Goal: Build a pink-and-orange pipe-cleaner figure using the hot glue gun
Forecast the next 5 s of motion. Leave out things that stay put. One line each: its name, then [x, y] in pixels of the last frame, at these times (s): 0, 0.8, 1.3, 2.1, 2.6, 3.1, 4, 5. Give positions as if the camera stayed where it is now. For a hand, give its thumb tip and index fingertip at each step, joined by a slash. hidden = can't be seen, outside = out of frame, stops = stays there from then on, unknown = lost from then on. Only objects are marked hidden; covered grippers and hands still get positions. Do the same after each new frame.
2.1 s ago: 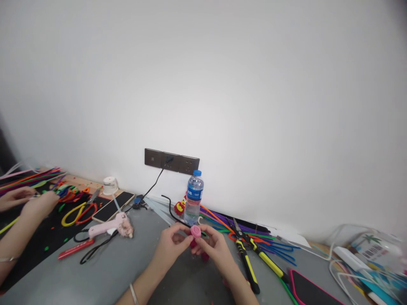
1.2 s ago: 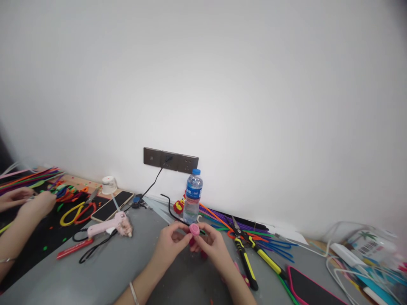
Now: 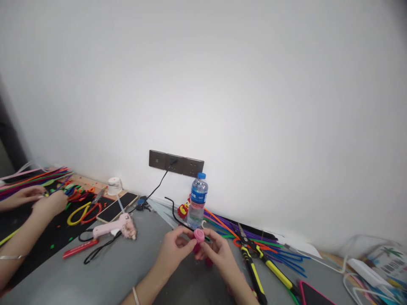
magenta pipe-cleaner cylinder with light pink top: [198, 239] [200, 240] [200, 240] [201, 238] [199, 238] [201, 238] [209, 244] [202, 240]
left hand: [197, 241]/[195, 240] [198, 241]/[195, 241] [197, 240]/[195, 241] [197, 239]/[197, 239] [199, 248]/[196, 239] [195, 235]/[196, 235] [191, 231]/[196, 247] [192, 238]/[202, 229]
right hand: [198, 241]/[197, 237] [199, 241]/[198, 238] [198, 241]/[198, 237] [201, 238]/[199, 235] [202, 239]/[199, 235] [204, 237]/[199, 233] [216, 239]/[202, 239] [203, 235]/[201, 234]

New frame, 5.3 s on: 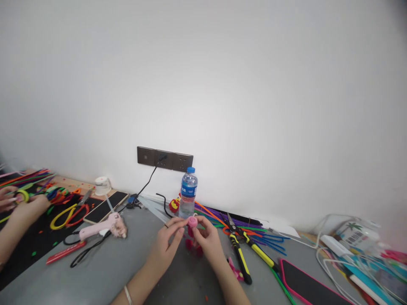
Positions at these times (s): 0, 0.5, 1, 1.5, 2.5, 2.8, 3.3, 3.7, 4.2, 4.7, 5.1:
magenta pipe-cleaner cylinder with light pink top: [192, 225] [192, 225] [192, 227] [192, 224] [190, 228] [187, 225] [184, 226] [184, 226] [182, 223] [184, 220] [187, 221]
left hand: [182, 229]/[191, 221] [183, 228]/[191, 222] [182, 227]/[191, 224] [185, 231]/[190, 223] [191, 236]/[192, 228] [188, 232]/[187, 229] [187, 232]/[181, 233] [187, 233]/[181, 233] [186, 229]/[180, 230] [185, 225]/[185, 221] [185, 228]/[187, 219]
right hand: [191, 225]/[191, 223] [190, 226]/[192, 223] [190, 227]/[191, 225] [191, 226]/[192, 223] [193, 227]/[189, 225] [194, 224]/[189, 223] [190, 226]/[192, 228] [191, 227]/[192, 232] [193, 225]/[192, 232] [203, 217]/[197, 224] [193, 224]/[192, 214]

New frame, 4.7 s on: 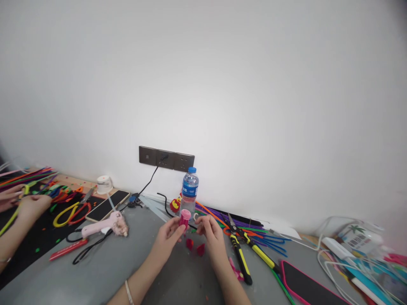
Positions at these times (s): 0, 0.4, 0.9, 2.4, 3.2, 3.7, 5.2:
magenta pipe-cleaner cylinder with light pink top: [184, 219] [188, 221] [183, 220] [183, 227] [191, 249] [194, 253] [181, 220]
left hand: [186, 224]/[185, 221] [186, 227]/[187, 218] [183, 225]/[180, 214] [186, 231]/[186, 225] [193, 254]/[189, 234] [194, 258]/[191, 240] [182, 224]/[180, 214]
right hand: [204, 217]/[198, 224] [194, 224]/[192, 214] [192, 226]/[190, 216] [190, 227]/[187, 223] [199, 247]/[198, 244] [200, 254]/[202, 252] [217, 243]/[220, 244]

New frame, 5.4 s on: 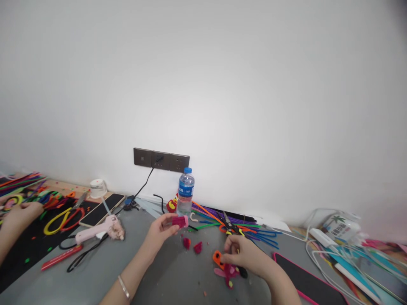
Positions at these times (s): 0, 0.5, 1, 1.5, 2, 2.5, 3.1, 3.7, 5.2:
magenta pipe-cleaner cylinder with light pink top: [180, 222] [183, 226] [186, 228] [188, 228] [187, 228] [188, 229] [187, 233] [179, 225] [189, 232]
orange and pink pipe-cleaner figure head: [223, 264] [219, 262] [220, 225] [208, 225] [204, 224] [205, 218] [203, 220] [213, 243] [214, 238]
left hand: [181, 225]/[178, 217] [184, 229]/[181, 221] [186, 231]/[183, 223] [189, 234]/[183, 227] [188, 233]/[182, 227] [190, 235]/[183, 229] [191, 234]/[183, 232] [184, 230]/[177, 227] [188, 235]/[193, 238]
right hand: [223, 261]/[227, 254] [222, 272]/[224, 262] [215, 231]/[218, 224] [213, 231]/[206, 220] [208, 227]/[201, 213] [208, 220]/[206, 209] [208, 221]/[204, 209] [214, 228]/[213, 223] [185, 235]/[178, 230]

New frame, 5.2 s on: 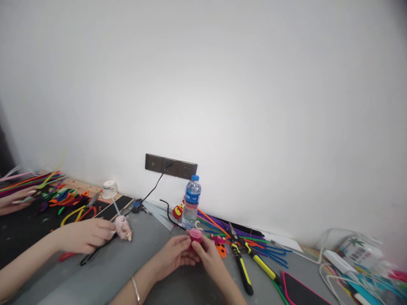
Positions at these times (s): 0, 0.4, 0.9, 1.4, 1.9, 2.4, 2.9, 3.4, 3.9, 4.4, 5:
magenta pipe-cleaner cylinder with light pink top: [195, 238] [192, 240] [193, 240] [190, 234] [189, 231] [193, 237] [190, 237] [190, 242] [192, 244] [197, 264] [199, 270]
left hand: [194, 241]/[199, 245] [192, 237]/[197, 240] [192, 238]/[196, 240] [188, 235]/[191, 233] [188, 235]/[190, 229] [190, 241]/[194, 238] [193, 247]/[192, 236] [193, 248]/[197, 241] [197, 250]/[196, 251] [205, 284]/[197, 268] [209, 291]/[200, 280]
right hand: [192, 240]/[184, 236] [199, 235]/[196, 226] [200, 235]/[195, 230] [195, 240]/[190, 223] [194, 239]/[190, 221] [193, 240]/[189, 225] [192, 239]/[189, 225] [190, 244]/[187, 226] [189, 248]/[190, 224] [209, 228]/[190, 220] [213, 227]/[197, 219]

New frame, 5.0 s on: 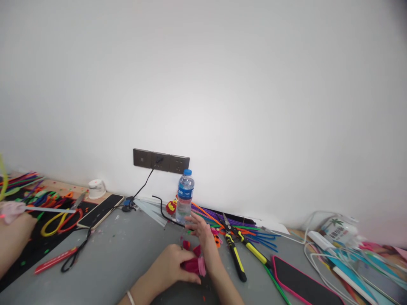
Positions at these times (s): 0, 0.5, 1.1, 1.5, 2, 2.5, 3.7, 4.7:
magenta pipe-cleaner cylinder with light pink top: [194, 266] [193, 263] [194, 268] [194, 269] [193, 270] [185, 240] [194, 242] [185, 239]
left hand: [204, 286]/[195, 274] [203, 281]/[192, 271] [203, 286]/[195, 274] [204, 289]/[197, 275] [205, 290]/[195, 276] [194, 243]/[195, 242] [184, 250]/[199, 245] [189, 246]/[193, 236]
right hand: [207, 222]/[190, 214] [206, 221]/[191, 216] [206, 223]/[191, 217] [202, 227]/[188, 221] [203, 228]/[187, 223] [199, 225]/[191, 222] [195, 229]/[191, 231] [191, 237]/[183, 227]

